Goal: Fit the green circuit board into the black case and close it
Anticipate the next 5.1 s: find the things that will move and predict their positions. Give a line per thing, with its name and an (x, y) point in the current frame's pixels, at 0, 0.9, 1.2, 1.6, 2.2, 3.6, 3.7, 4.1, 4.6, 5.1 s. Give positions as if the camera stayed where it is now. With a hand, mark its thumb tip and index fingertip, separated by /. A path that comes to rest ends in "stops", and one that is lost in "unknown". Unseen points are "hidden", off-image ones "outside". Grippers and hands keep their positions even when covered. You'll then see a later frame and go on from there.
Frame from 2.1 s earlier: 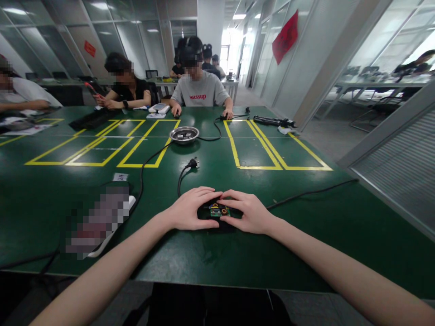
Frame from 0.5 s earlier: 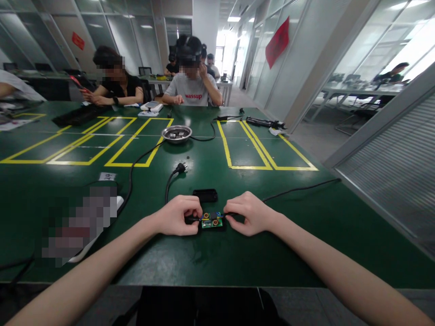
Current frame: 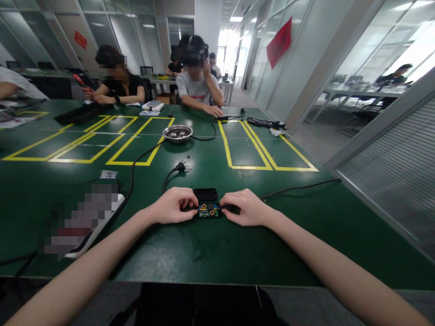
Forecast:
black case lid: (205, 194) (207, 194) (207, 193) (206, 195) (210, 198) (209, 207) (210, 211) stops
left hand: (195, 212)/(195, 212) (196, 202)/(197, 205) (196, 201)/(198, 200) (196, 199)/(198, 190) (201, 197)/(205, 190) (201, 201)/(200, 204) (201, 204)/(199, 207) (207, 215)/(203, 210) (213, 224)/(195, 217) (216, 223)/(198, 214)
right hand: (224, 211)/(221, 211) (217, 198)/(220, 202) (216, 197)/(217, 198) (217, 196)/(213, 190) (219, 196)/(214, 192) (218, 208)/(214, 204) (217, 209)/(214, 205) (214, 217)/(211, 211) (214, 223)/(212, 212) (212, 220)/(217, 216)

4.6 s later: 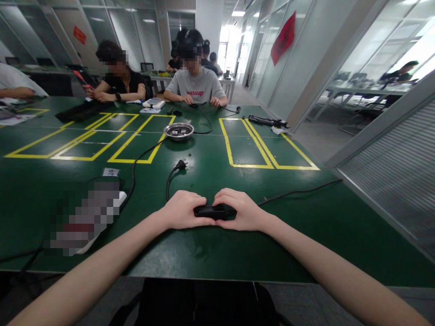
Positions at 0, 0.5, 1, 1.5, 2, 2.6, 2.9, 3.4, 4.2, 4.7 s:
black case bottom half: (214, 216) (214, 214) (211, 209) (218, 211) (215, 211) (214, 211) (213, 214) (238, 170) (289, 168) hidden
black case lid: (214, 210) (214, 208) (211, 203) (218, 206) (215, 205) (213, 206) (213, 207) (238, 165) (290, 165) (292, 166)
left hand: (215, 222)/(197, 214) (217, 221)/(199, 211) (216, 216)/(208, 204) (206, 206)/(218, 195) (210, 211)/(212, 198) (212, 213)/(210, 204) (216, 218)/(212, 206) (204, 201)/(211, 188) (209, 209)/(209, 213) (209, 211)/(209, 214)
right hand: (215, 220)/(213, 210) (213, 218)/(218, 214) (213, 207)/(215, 206) (218, 194)/(225, 208) (212, 217)/(213, 201) (213, 217)/(213, 203) (214, 216)/(216, 207) (239, 169)/(245, 168) (279, 167)/(288, 164) unknown

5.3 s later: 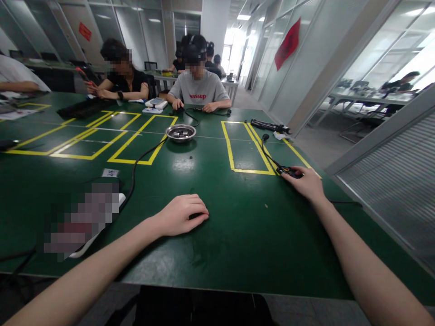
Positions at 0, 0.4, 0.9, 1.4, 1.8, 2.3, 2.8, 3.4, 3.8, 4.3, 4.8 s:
green circuit board with power cord: (289, 170) (287, 172) (293, 172) (291, 174) (242, 189) (216, 219) (214, 215) (212, 209) (213, 210) (213, 209) (213, 219)
black case bottom half: hidden hidden (282, 174) (278, 176) (234, 199) (212, 226) stops
black case lid: (296, 174) hidden hidden hidden hidden (213, 206) (211, 195) stops
left hand: (208, 216)/(207, 221) (207, 216)/(207, 220) (207, 216)/(207, 220) (207, 215)/(207, 220) (206, 216)/(216, 206) (208, 221)/(205, 217) (206, 217)/(199, 215) (205, 210)/(205, 206) (203, 209)/(203, 209) (202, 209)/(204, 209) (201, 216)/(201, 222)
right hand: (281, 173)/(287, 169) (278, 175)/(283, 171) (285, 170)/(287, 168) (280, 174)/(286, 173) (237, 195)/(236, 189) (210, 230)/(208, 212) (214, 238)/(208, 207) (210, 219)/(212, 205) (210, 225)/(211, 203) (226, 211)/(227, 213) (226, 221)/(224, 220)

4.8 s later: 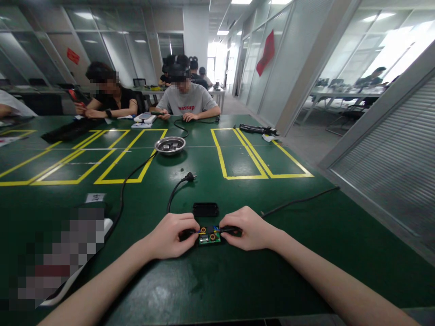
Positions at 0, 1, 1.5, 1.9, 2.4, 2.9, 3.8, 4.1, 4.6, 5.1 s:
black case lid: (205, 209) (205, 209) (205, 209) (205, 209) (205, 209) (208, 217) (210, 226) (210, 231) stops
left hand: (196, 234)/(198, 240) (198, 234)/(198, 241) (198, 237)/(199, 242) (198, 230)/(192, 242) (196, 223)/(198, 223) (195, 215)/(199, 206) (195, 230)/(201, 226) (192, 241)/(202, 230) (193, 236)/(203, 223) (199, 246)/(205, 231)
right hand: (223, 235)/(221, 235) (222, 235)/(223, 236) (222, 236)/(228, 240) (221, 234)/(230, 240) (221, 210)/(212, 202) (217, 221)/(209, 207) (220, 230)/(216, 229) (219, 245)/(217, 236) (218, 246)/(209, 237) (220, 246)/(214, 238)

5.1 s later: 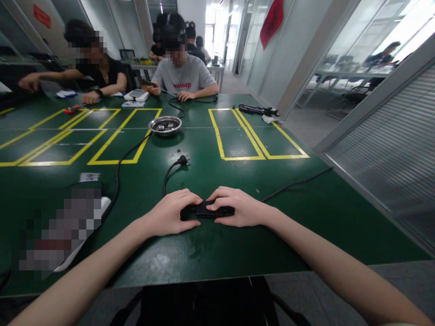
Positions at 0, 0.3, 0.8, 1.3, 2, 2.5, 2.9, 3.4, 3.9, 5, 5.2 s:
black case bottom half: (207, 216) (209, 213) (209, 206) (205, 207) (207, 203) (208, 203) (207, 206) (283, 139) (283, 158) (279, 157) (278, 157)
black case lid: (207, 209) (209, 208) (209, 201) (205, 202) (207, 198) (206, 199) (207, 201) (283, 133) (283, 155) hidden hidden
left hand: (196, 221)/(202, 208) (199, 213)/(201, 204) (204, 210)/(200, 199) (206, 211)/(206, 192) (203, 204)/(202, 188) (204, 208)/(207, 191) (203, 207)/(207, 188) (201, 207)/(208, 200) (197, 203)/(203, 202) stops
right hand: (215, 221)/(210, 214) (212, 217)/(204, 206) (210, 211)/(206, 200) (212, 205)/(203, 196) (208, 207)/(207, 196) (209, 196)/(207, 190) (209, 210)/(202, 198) (277, 139)/(280, 135) (277, 158)/(281, 152) unknown

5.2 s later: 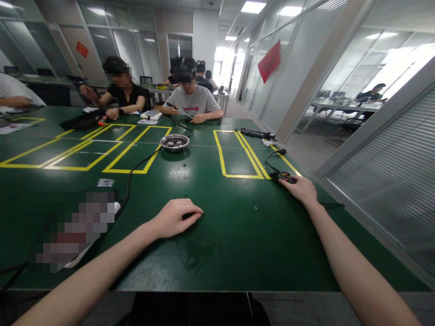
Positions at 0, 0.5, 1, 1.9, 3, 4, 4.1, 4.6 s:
green circuit board with power cord: (287, 177) (217, 209) (207, 211) (205, 209) (205, 219) stops
black case bottom half: (277, 177) (209, 218) (204, 227) stops
left hand: (200, 215)/(204, 217) (200, 214)/(204, 203) (199, 207)/(201, 209) (198, 205)/(199, 208) (197, 220)/(196, 222) (196, 216)/(189, 223) (196, 216)/(188, 223) (196, 211)/(193, 217)
right hand: (277, 179)/(282, 179) (216, 215)/(214, 208) (205, 225)/(203, 203) (208, 216)/(204, 204) (218, 222)/(218, 223) (216, 220)/(218, 224) (216, 222)/(218, 226) (215, 210)/(210, 206)

